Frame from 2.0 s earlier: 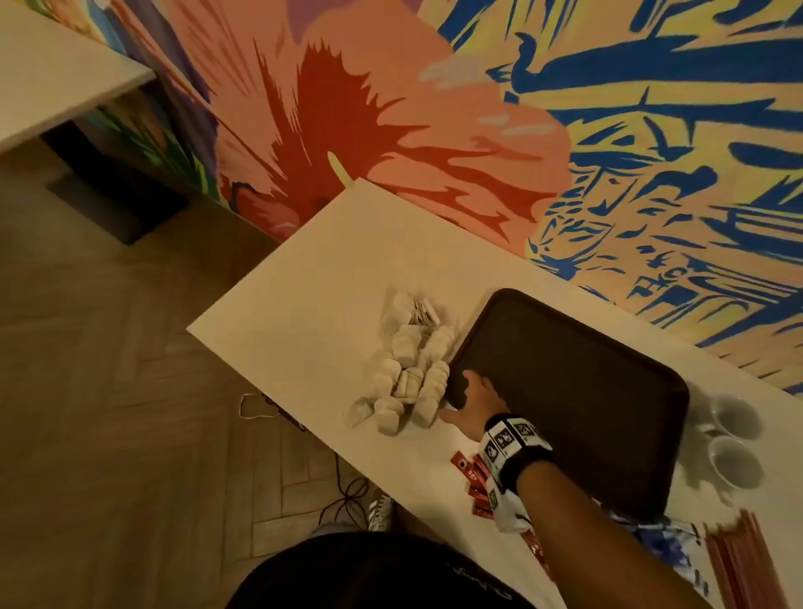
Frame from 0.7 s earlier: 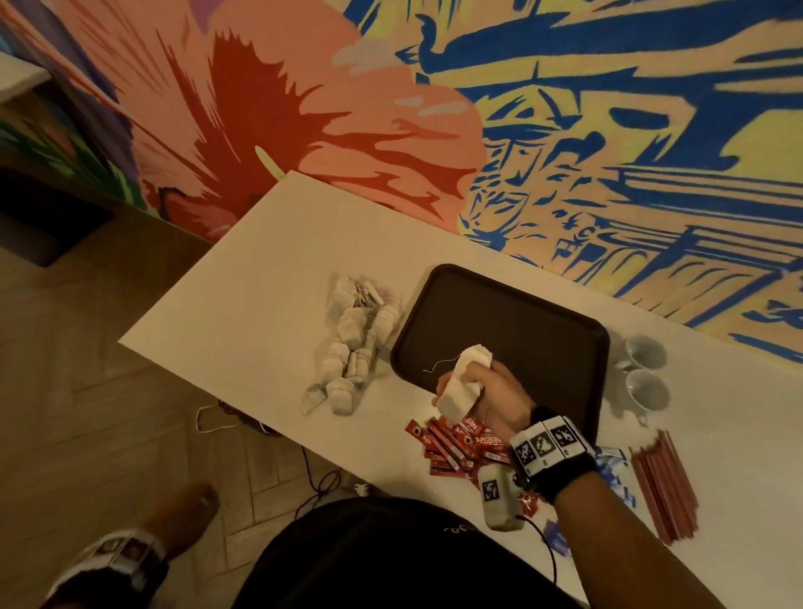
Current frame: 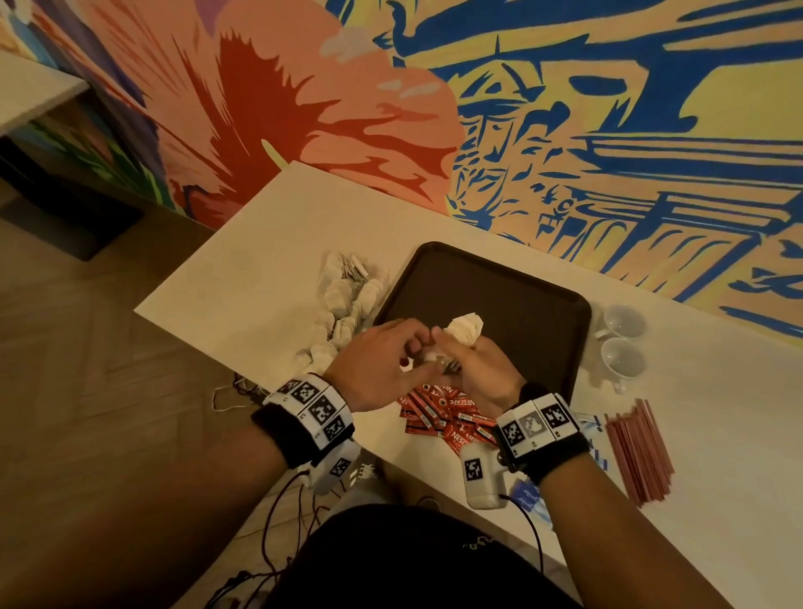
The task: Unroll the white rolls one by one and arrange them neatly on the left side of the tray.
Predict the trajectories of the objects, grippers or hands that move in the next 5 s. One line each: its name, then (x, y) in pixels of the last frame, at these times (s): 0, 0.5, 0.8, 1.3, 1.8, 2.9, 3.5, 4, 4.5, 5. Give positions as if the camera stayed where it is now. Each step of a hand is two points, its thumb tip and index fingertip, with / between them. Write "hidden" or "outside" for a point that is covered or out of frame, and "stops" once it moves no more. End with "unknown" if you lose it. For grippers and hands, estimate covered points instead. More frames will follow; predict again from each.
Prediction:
bunch of white rolls: (459, 338) (472, 320) (485, 306) (452, 293) (457, 272) (489, 267) (487, 271) (478, 266) (496, 271) (514, 287)
white roll: hidden (422, 311) (416, 285) (415, 286) (415, 256) (431, 218) (432, 244) stops
left hand: (444, 367)/(434, 343) (418, 319)/(430, 312) (418, 283)/(429, 279) (404, 288)/(423, 282) (400, 249)/(409, 237) (427, 209)/(433, 210) (431, 232)/(437, 236) (431, 230)/(441, 226) (440, 203)/(444, 200) (500, 276)/(503, 273)
right hand: (433, 334)/(422, 345) (444, 312)/(442, 314) (455, 303)/(445, 292) (439, 260)/(417, 289) (422, 267)/(423, 262) (471, 270)/(465, 262) (471, 268)/(466, 269) (468, 253)/(463, 273) (483, 268)/(474, 269) (496, 278)/(481, 290)

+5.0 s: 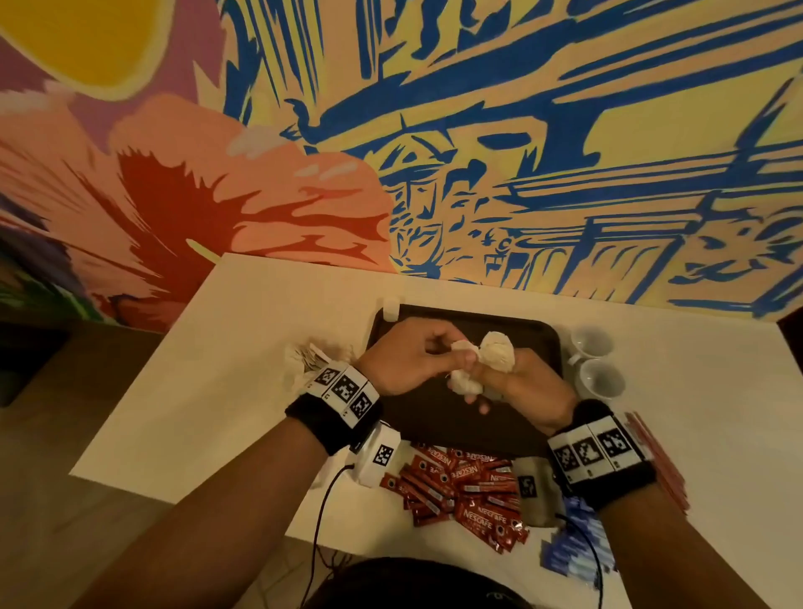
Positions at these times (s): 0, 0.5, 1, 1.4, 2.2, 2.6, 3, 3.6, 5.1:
bunch of white rolls: (487, 362) (546, 389) (518, 372) (479, 340) (476, 334) (468, 346) (459, 348) (455, 348) (491, 356)
white roll: (463, 355) (502, 404) (466, 388) (437, 342) (376, 286) (387, 320) (390, 313) (393, 313) hidden
left hand: (471, 357)/(472, 350) (493, 382)/(500, 384) (459, 394)/(466, 361) (430, 321)/(433, 320) (377, 285)/(375, 285) (387, 317)/(389, 315) (388, 300)/(392, 297) (392, 322)/(390, 312) (454, 337)/(456, 342)
right hand: (467, 358)/(455, 371) (518, 392)/(500, 387) (480, 395)/(480, 387) (445, 357)/(446, 354) (462, 324)/(446, 327) (456, 338)/(442, 345) (450, 341)/(437, 349) (445, 340)/(434, 347) (451, 374)/(460, 380)

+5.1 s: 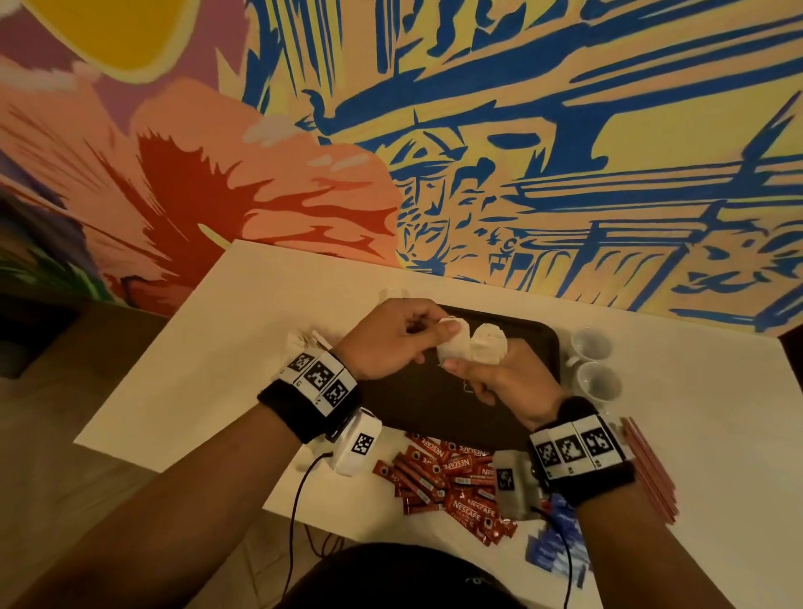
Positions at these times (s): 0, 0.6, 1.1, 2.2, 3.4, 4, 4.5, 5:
bunch of white rolls: (487, 345) (486, 338) (476, 308) (463, 340) (469, 346) (464, 341) (504, 360) (504, 355)
white roll: (453, 340) (454, 339) (407, 265) (390, 303) stops
white roll: hidden hidden hidden hidden hidden (439, 354) (459, 340) (463, 353)
left hand: (452, 325)/(454, 330) (449, 326)/(447, 328) (405, 259)/(403, 262) (385, 297)/(390, 289) (395, 309)/(400, 289) (442, 333)/(440, 331) (451, 323)/(447, 323) (458, 339)/(453, 333)
right hand: (447, 361)/(456, 368) (452, 347)/(460, 355) (464, 313)/(448, 312) (453, 334)/(438, 337) (468, 339)/(442, 339) (446, 337)/(432, 340) (486, 346)/(462, 346) (463, 363)/(465, 365)

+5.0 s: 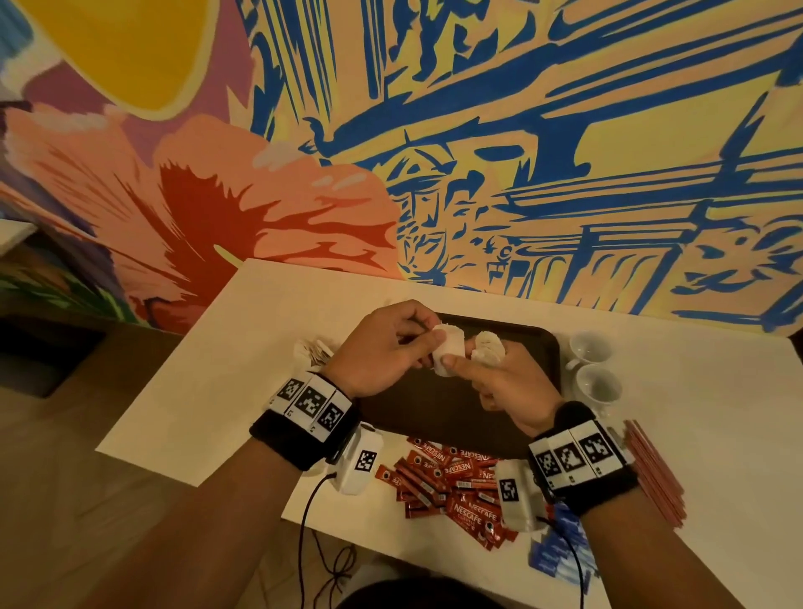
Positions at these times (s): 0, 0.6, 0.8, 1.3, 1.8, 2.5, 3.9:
bunch of white rolls: (487, 350) (481, 310) (474, 307) (449, 323) (444, 335) (446, 339) (455, 336)
white roll: (448, 349) (382, 254) (374, 250) (388, 319) (393, 318) (395, 321) hidden
left hand: (441, 335)/(437, 331) (377, 239)/(379, 239) (369, 237)/(373, 237) (388, 311)/(388, 311) (387, 302)/(392, 302) (387, 327)/(398, 313) (419, 310)/(426, 297)
right hand: (447, 358)/(452, 361) (466, 295)/(450, 328) (454, 306)/(445, 317) (444, 310)/(427, 318) (437, 324)/(422, 330) (440, 329)/(424, 333) (445, 333)/(432, 338)

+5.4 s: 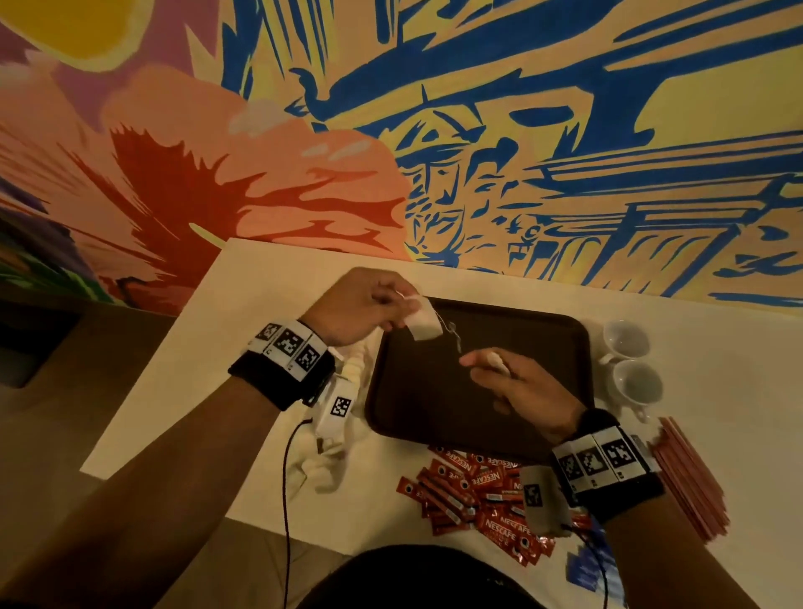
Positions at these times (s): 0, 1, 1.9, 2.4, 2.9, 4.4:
white roll: (423, 319) (403, 321) (400, 307) (400, 307) (400, 307) hidden
white roll: hidden (470, 383) (465, 364) (465, 383) hidden (400, 320)
left hand: (414, 305)/(414, 303) (397, 307)/(402, 308) (446, 319)/(449, 320) (460, 371)/(464, 366) unknown
right hand: (474, 369)/(460, 362) (464, 386)/(458, 376) (472, 384)/(467, 364) (480, 399)/(473, 394) unknown

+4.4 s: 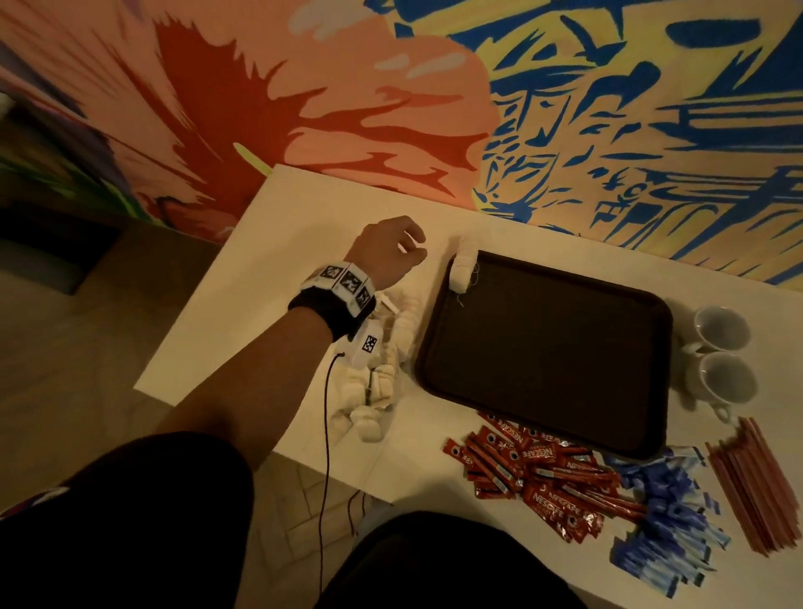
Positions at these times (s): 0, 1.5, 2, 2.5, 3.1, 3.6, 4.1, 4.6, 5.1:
bunch of white rolls: (363, 413) hidden hidden hidden (384, 372) (490, 395) (549, 429) (603, 412) (623, 395)

